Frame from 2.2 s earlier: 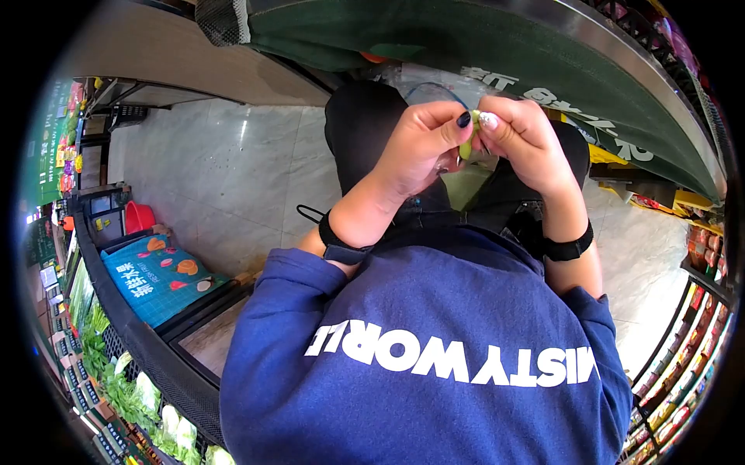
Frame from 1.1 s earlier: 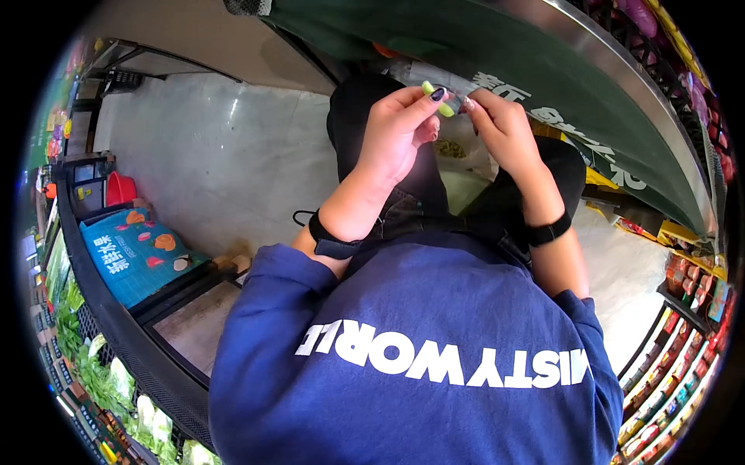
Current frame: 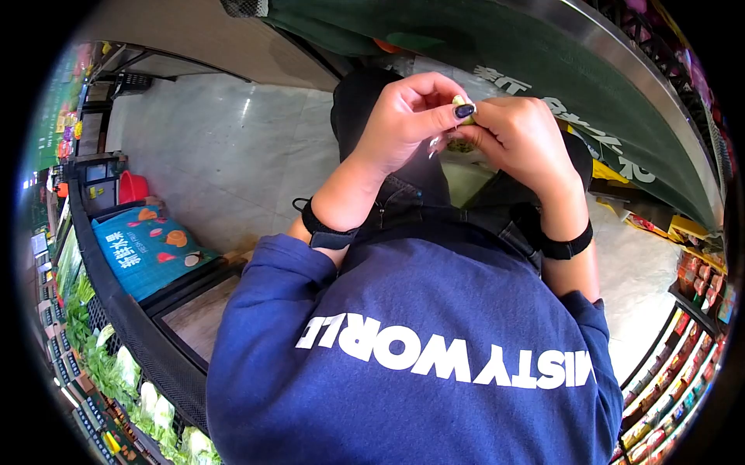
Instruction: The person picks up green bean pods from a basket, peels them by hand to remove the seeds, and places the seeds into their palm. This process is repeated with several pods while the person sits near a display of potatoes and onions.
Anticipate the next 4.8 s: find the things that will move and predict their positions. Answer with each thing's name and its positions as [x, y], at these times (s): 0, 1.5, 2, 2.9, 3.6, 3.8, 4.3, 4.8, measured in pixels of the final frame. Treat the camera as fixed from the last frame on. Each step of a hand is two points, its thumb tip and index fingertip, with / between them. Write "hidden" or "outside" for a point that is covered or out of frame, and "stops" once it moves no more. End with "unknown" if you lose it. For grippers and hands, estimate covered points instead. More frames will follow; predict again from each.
green bean pod: [462, 106] [453, 117] [459, 127] [466, 99] [431, 92] [473, 97] [518, 118] [517, 120]
left hand: [464, 105]/[465, 100] [446, 106]/[464, 115] [447, 96]/[467, 105] [459, 84]/[479, 85] [429, 82]/[448, 79] [477, 101]/[478, 83] [493, 119]/[508, 105] [497, 117]/[508, 109]
right hand: [459, 129]/[484, 125] [447, 139]/[451, 149] [461, 117]/[452, 138] [486, 92]/[474, 112] [465, 112]/[474, 109] [494, 73]/[456, 71] [549, 81]/[492, 50] [539, 87]/[499, 58]

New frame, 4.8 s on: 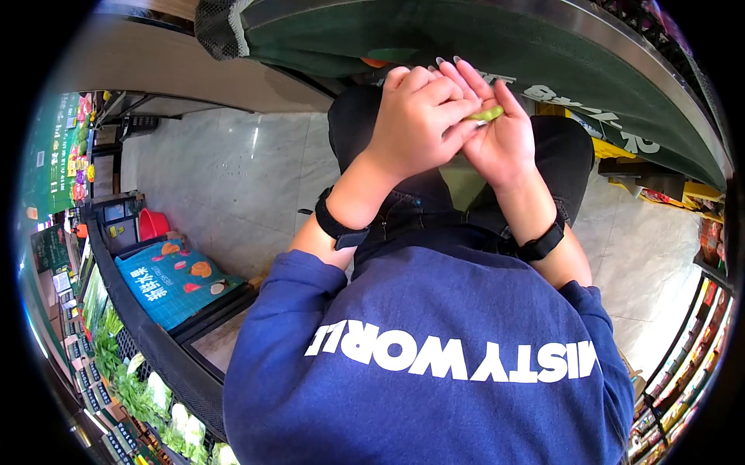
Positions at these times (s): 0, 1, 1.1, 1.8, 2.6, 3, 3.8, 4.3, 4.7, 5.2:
left hand: [467, 116]/[475, 106] [482, 118]/[484, 109] [481, 116]/[482, 109] [476, 94]/[471, 92] [416, 86]/[415, 84] [310, 27]/[313, 20] unknown
right hand: [505, 76]/[458, 58] [507, 82]/[457, 60] [507, 81]/[457, 60] [487, 87]/[468, 83] unknown

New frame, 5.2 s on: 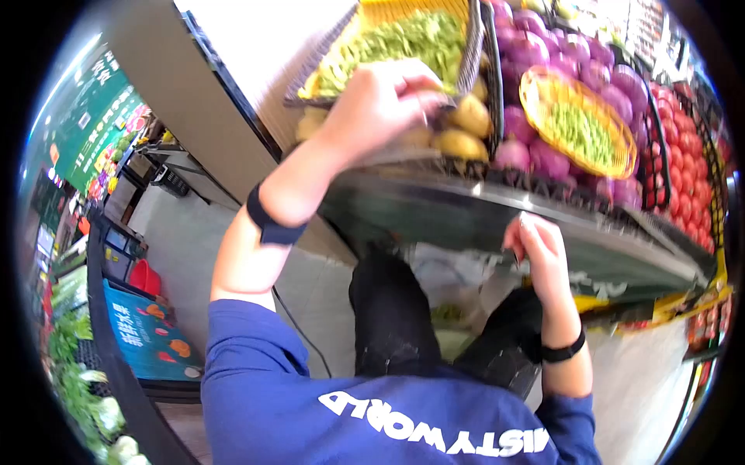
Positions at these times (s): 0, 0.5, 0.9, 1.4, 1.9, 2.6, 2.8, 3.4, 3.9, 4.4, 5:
green bean pod: [446, 98] [464, 283] [467, 280] [437, 264] [458, 285] [460, 299] [457, 307] [455, 303] [427, 282] [451, 290] [470, 296]
left hand: [438, 100]/[434, 90] [463, 291]/[457, 300] [458, 273]/[466, 287] [435, 261]/[449, 267] [453, 292]/[449, 292] [456, 301]/[455, 315] [454, 296]/[458, 317] [455, 291]/[458, 310] [422, 270]/[436, 281] [449, 296]/[454, 282] [465, 297]/[472, 288]
right hand: [521, 215]/[513, 245] [467, 274]/[471, 294] [469, 279]/[483, 293] [486, 278]/[489, 284] [455, 286]/[452, 300] [460, 299]/[458, 315] [461, 301]/[456, 316] [460, 299]/[455, 314] [449, 299]/[457, 301] [466, 260]/[445, 265] [477, 271]/[462, 275]

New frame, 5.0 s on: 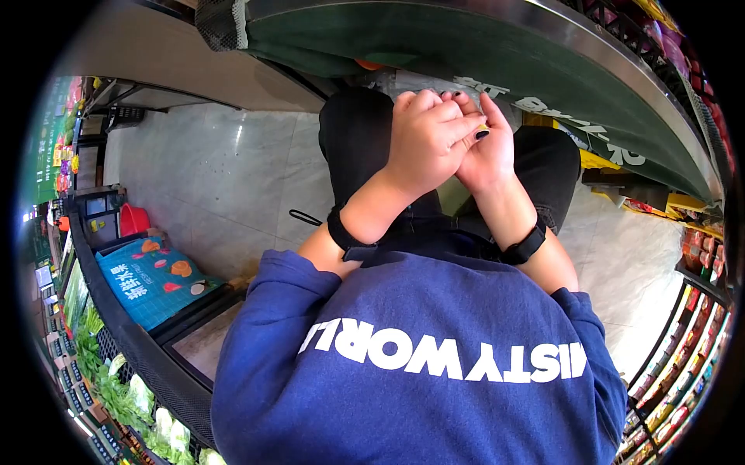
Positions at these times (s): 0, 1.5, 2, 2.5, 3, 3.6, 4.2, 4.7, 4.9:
green bean pod: [481, 127] [482, 124] [474, 115] [465, 119] hidden hidden hidden [492, 123] [502, 134]
left hand: [473, 128]/[483, 116] [466, 120]/[483, 109] [466, 118]/[464, 115] [469, 134]/[455, 129] [471, 148]/[459, 146] [468, 146]/[457, 146] [472, 144]/[450, 140] [457, 112]/[461, 107] [451, 115]/[455, 106]
right hand: [486, 93]/[466, 96] [506, 90]/[464, 75] [501, 96]/[481, 100] [473, 105]/[463, 127] [464, 118]/[454, 146] [474, 113]/[463, 149] [475, 108]/[476, 143] [500, 113]/[494, 129] [515, 116]/[504, 120]

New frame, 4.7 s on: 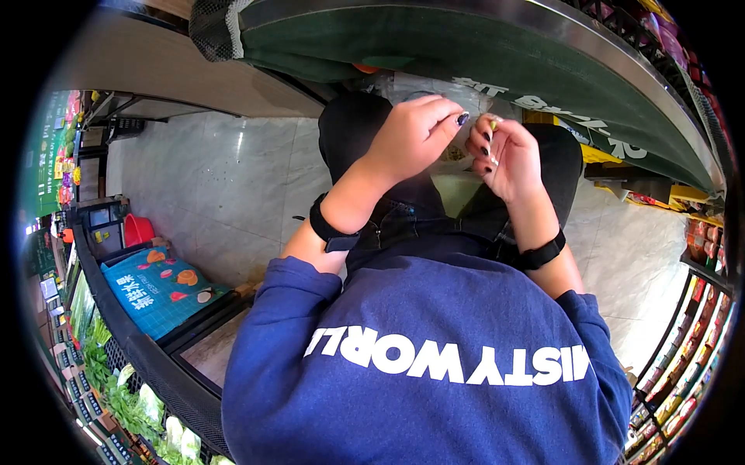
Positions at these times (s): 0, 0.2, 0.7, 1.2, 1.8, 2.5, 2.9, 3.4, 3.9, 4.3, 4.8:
green bean pod: hidden hidden hidden hidden hidden [437, 135] [438, 155] [458, 135] [409, 85] [402, 112] [421, 120]
left hand: [457, 116]/[461, 111] [450, 118]/[455, 108] [429, 113]/[415, 117] unknown
right hand: [499, 115]/[494, 132] [515, 116]/[504, 121] unknown

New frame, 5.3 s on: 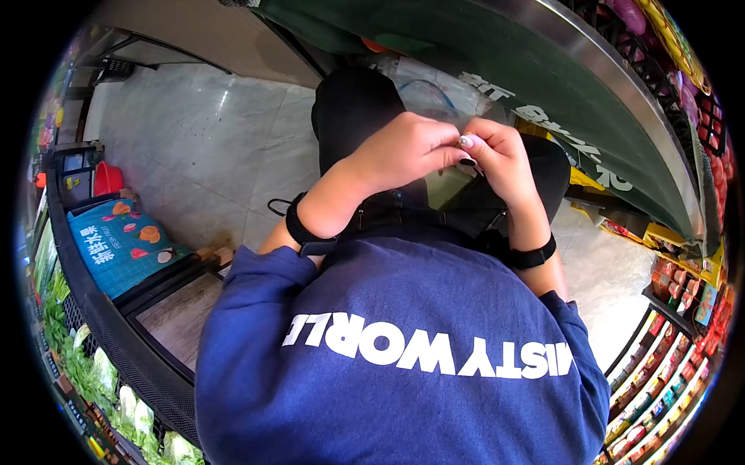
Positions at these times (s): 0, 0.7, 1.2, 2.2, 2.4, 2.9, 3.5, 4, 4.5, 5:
green bean pod: [461, 142] [476, 143] [457, 119] [433, 102] [435, 110] [441, 122] [456, 124] [455, 121] [436, 97] [434, 104]
left hand: [467, 151]/[457, 147] [476, 151]/[470, 174] [454, 109]/[475, 124] [434, 104]/[451, 100] [419, 100]/[442, 101] [436, 111]/[453, 118] [445, 114]/[465, 123] [442, 103]/[465, 112] [420, 82]/[440, 84] [418, 86]/[434, 81]
right hand: [460, 132]/[465, 153] [475, 134]/[475, 162] [467, 152]/[492, 169] [448, 106]/[444, 135] [445, 111]/[439, 133] [433, 134]/[445, 140] [457, 134]/[453, 150] [465, 117]/[453, 144] [484, 89]/[469, 113] [443, 111]/[449, 115]

